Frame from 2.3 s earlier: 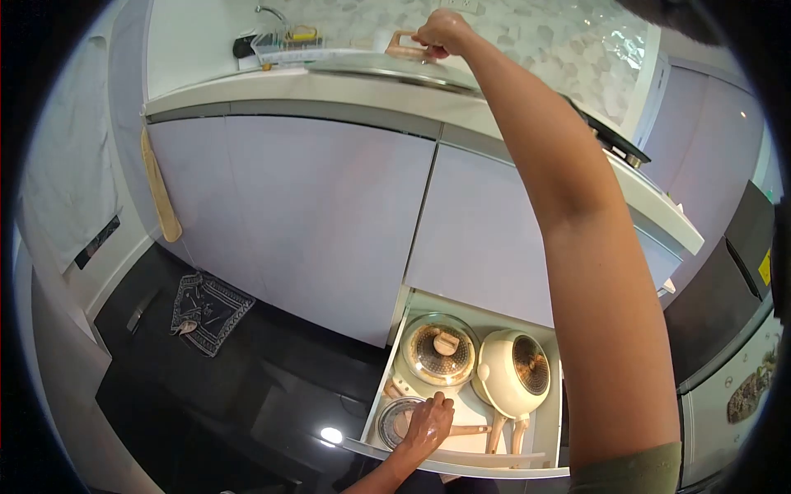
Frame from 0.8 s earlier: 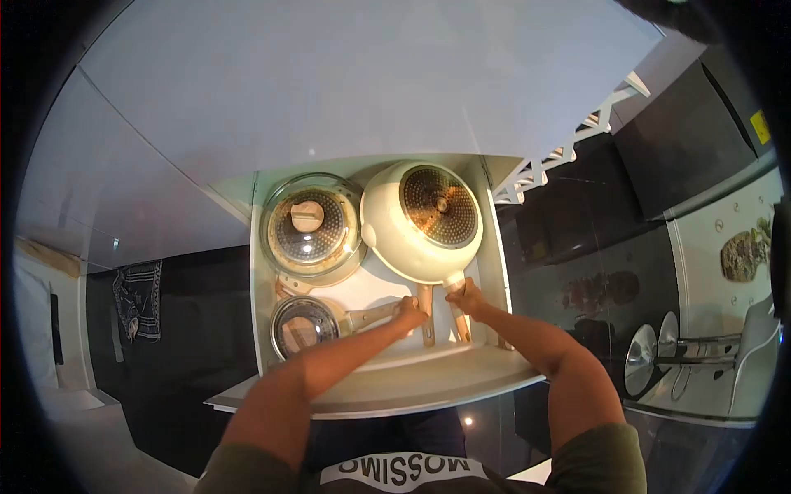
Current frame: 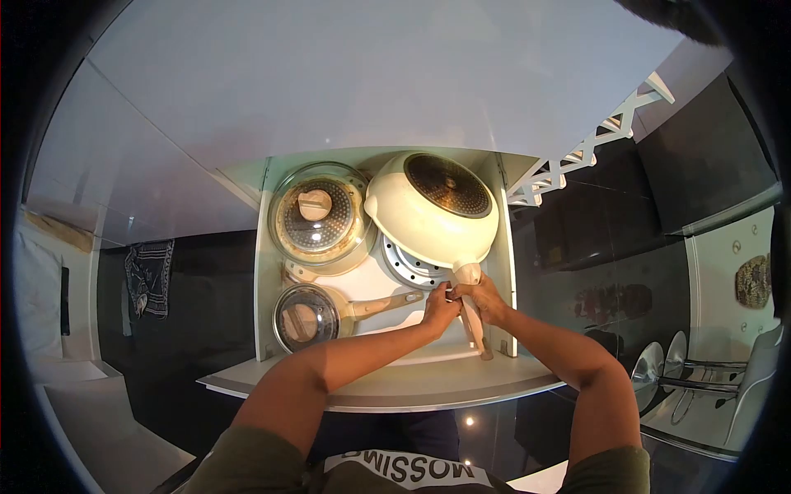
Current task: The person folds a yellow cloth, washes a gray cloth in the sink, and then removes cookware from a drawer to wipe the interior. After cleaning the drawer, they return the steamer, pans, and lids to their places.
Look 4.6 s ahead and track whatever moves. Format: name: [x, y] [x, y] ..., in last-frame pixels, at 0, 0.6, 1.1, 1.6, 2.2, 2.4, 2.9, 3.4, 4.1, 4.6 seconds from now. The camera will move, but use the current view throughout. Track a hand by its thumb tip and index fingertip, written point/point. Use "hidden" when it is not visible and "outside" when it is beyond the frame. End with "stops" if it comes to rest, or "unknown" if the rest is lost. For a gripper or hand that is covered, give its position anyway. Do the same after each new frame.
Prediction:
nested cream frying pans: [433, 212] [433, 203] [436, 209] [517, 253] [633, 321] [615, 324] [578, 309] [559, 321] [539, 338] [534, 347]
perforated metal steamer: [412, 264] [426, 259] [439, 271] [416, 230] [443, 233] [442, 238] [452, 255] [361, 270] [304, 306] [262, 316]
left hand: [461, 299]/[455, 290] [393, 239]/[393, 265] [410, 257]/[403, 267] [422, 252]/[403, 266] [427, 248]/[424, 241] [424, 245]/[421, 239] [421, 251]/[422, 245] [289, 290]/[308, 273] [215, 374]/[236, 340] [186, 418]/[202, 382]
right hand: [455, 292]/[456, 274] [458, 283]/[463, 269] [484, 294]/[480, 271] [582, 409]/[583, 353] [628, 410]/[634, 388] [617, 395]/[625, 372] [610, 359]/[613, 344] [595, 362]/[598, 354] [539, 401]/[542, 394] [518, 415]/[523, 408]

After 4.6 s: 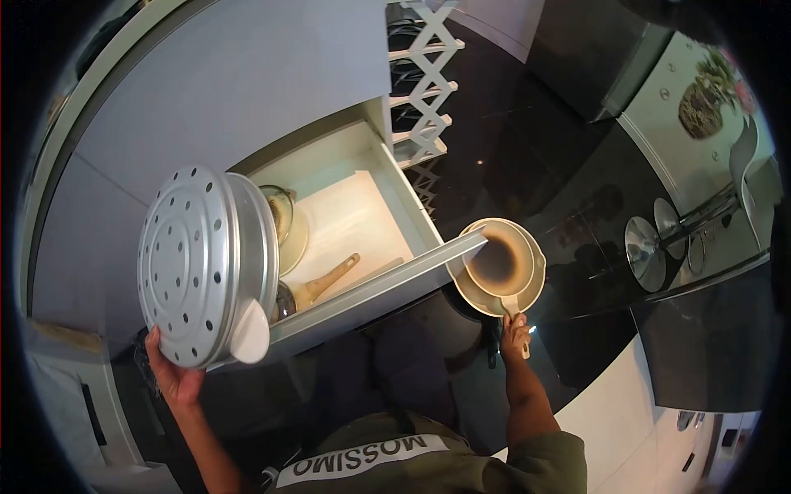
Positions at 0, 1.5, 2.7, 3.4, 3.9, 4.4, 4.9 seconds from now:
perforated metal steamer: [206, 267] [525, 254] [491, 267] stops
small glass lid with wooden handle: [283, 300] [283, 300] [269, 309] [235, 280] [217, 254] [222, 235] [277, 231]
small cream saucepan: [294, 298] [294, 298] [294, 298] [281, 309] [276, 310] [303, 281] [332, 262]
left hand: [153, 329]/[167, 309] [422, 357]/[418, 316] [258, 316]/[262, 310] [219, 290]/[220, 279] [198, 263]/[210, 257] [204, 244]/[217, 238] [268, 241]/[283, 240]
right hand: [511, 331]/[511, 322] [529, 291]/[537, 277] [530, 191]/[528, 192] [332, 280]/[323, 273] [329, 286]/[324, 279] [356, 263]/[351, 250] [396, 229]/[390, 215]

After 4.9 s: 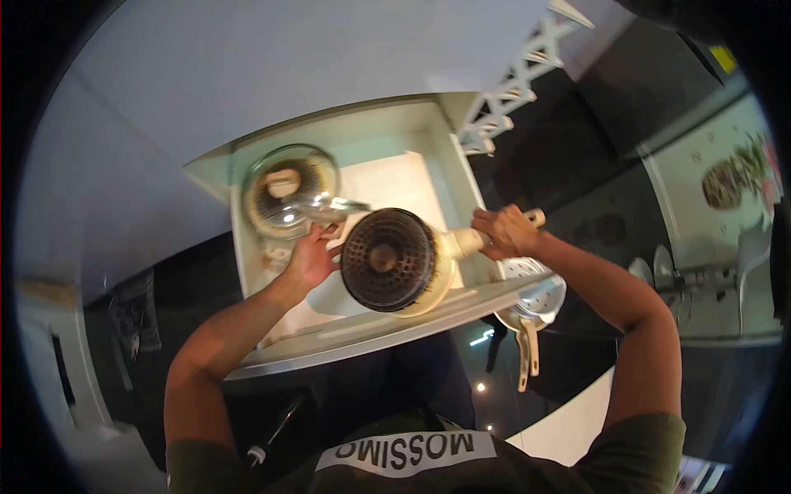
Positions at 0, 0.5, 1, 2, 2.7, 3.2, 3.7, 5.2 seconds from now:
small glass lid with wooden handle: [325, 207] [387, 236] [433, 221] [631, 240] [540, 267] [531, 264] [532, 257] [536, 252]
small cream saucepan: [395, 262] [567, 182] [537, 266] [528, 269] stops
left hand: [317, 221]/[335, 223] [377, 249]/[393, 250] [423, 234]/[432, 241] [617, 249]/[613, 252] [371, 225]/[363, 215] [322, 285]/[315, 277] [294, 263]/[295, 265] [288, 270]/[288, 272]
right hand: [483, 248]/[480, 231] [582, 252]/[591, 249] [545, 304]/[545, 319] [637, 281]/[641, 269] [552, 277]/[555, 271] [539, 286]/[543, 281] [535, 281]/[530, 277] [529, 280]/[532, 271]

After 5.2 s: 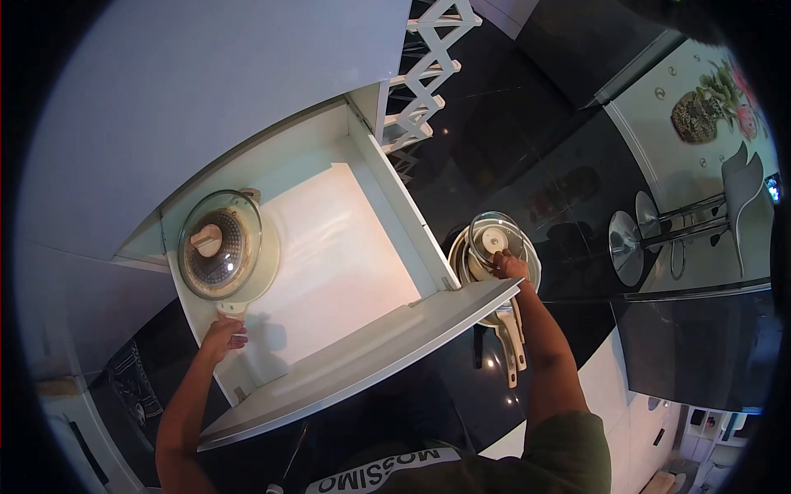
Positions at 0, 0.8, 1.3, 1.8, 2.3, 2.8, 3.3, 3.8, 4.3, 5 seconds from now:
small glass lid with wooden handle: [496, 241] [557, 258] [536, 280] [526, 277] stops
cream pot with glass lid: [227, 247] [227, 247] [227, 247] [226, 249] [229, 246] [242, 251] [260, 256] [217, 271] [156, 415] [235, 486]
left hand: [239, 324]/[241, 324] [242, 323]/[244, 325] [242, 322]/[245, 324] [227, 312]/[233, 310] [218, 299]/[222, 299] [218, 291]/[230, 300] [216, 287]/[232, 280] [152, 299]/[168, 290] outside/[151, 468] outside
right hand: [496, 272]/[497, 261] [566, 268]/[564, 274] [546, 289]/[540, 291] [584, 242]/[588, 239] [238, 201]/[259, 194] [238, 215]/[252, 210] [255, 219]/[269, 210] [221, 230]/[252, 229] [109, 405]/[138, 353] [208, 487]/[199, 458]

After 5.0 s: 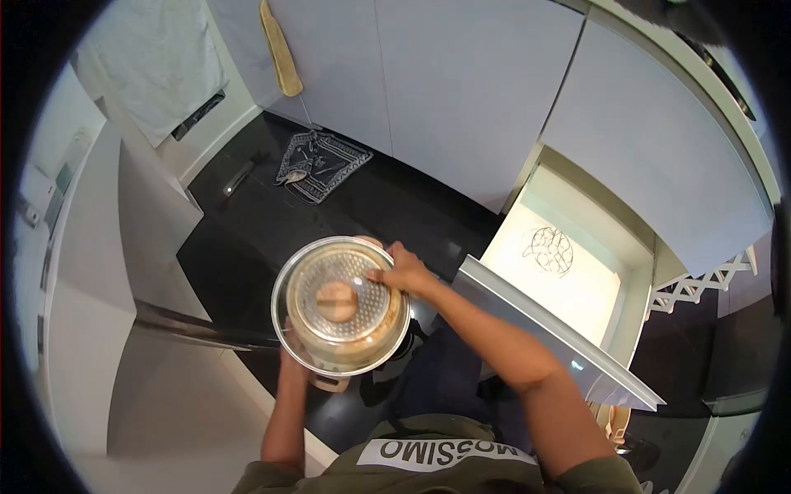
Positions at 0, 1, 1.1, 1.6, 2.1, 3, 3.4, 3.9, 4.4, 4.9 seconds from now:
cream pot with glass lid: [341, 305] [371, 324] [372, 324] [371, 326] [367, 314] stops
gray and yellow cloth: hidden [669, 18] [669, 18] [669, 18] [669, 18] [657, 202] [597, 295] [605, 284] [547, 220] [578, 240]
round wire egg rack: [549, 251] [549, 251] [549, 251] [549, 251] [549, 251] [549, 251] [549, 251] [542, 255] [558, 208] [530, 191]
right hand: [366, 275]/[389, 258] [389, 305]/[409, 297] [390, 305]/[410, 298] [387, 308]/[407, 300] [393, 362]/[386, 341] [682, 178]/[681, 177] [588, 295]/[601, 279] [602, 285]/[607, 276] [544, 225]/[545, 216] [574, 232]/[578, 227]

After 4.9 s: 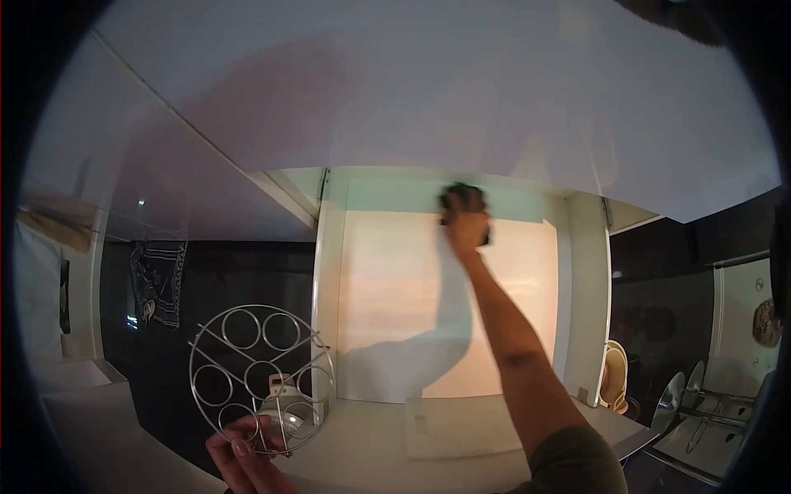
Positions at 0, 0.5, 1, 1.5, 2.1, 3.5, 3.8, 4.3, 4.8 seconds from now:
gray and yellow cloth: [463, 210] [503, 212] [372, 198] [439, 175] [550, 187] [352, 184] [426, 187] [396, 200] [367, 236]
right hand: [452, 207]/[454, 195] [495, 208]/[500, 191] [364, 209]/[353, 195] [417, 178]/[412, 165] [533, 177]/[533, 168] [381, 152]/[395, 153] [448, 155]/[458, 160] [411, 169]/[425, 158] [348, 250]/[345, 234]

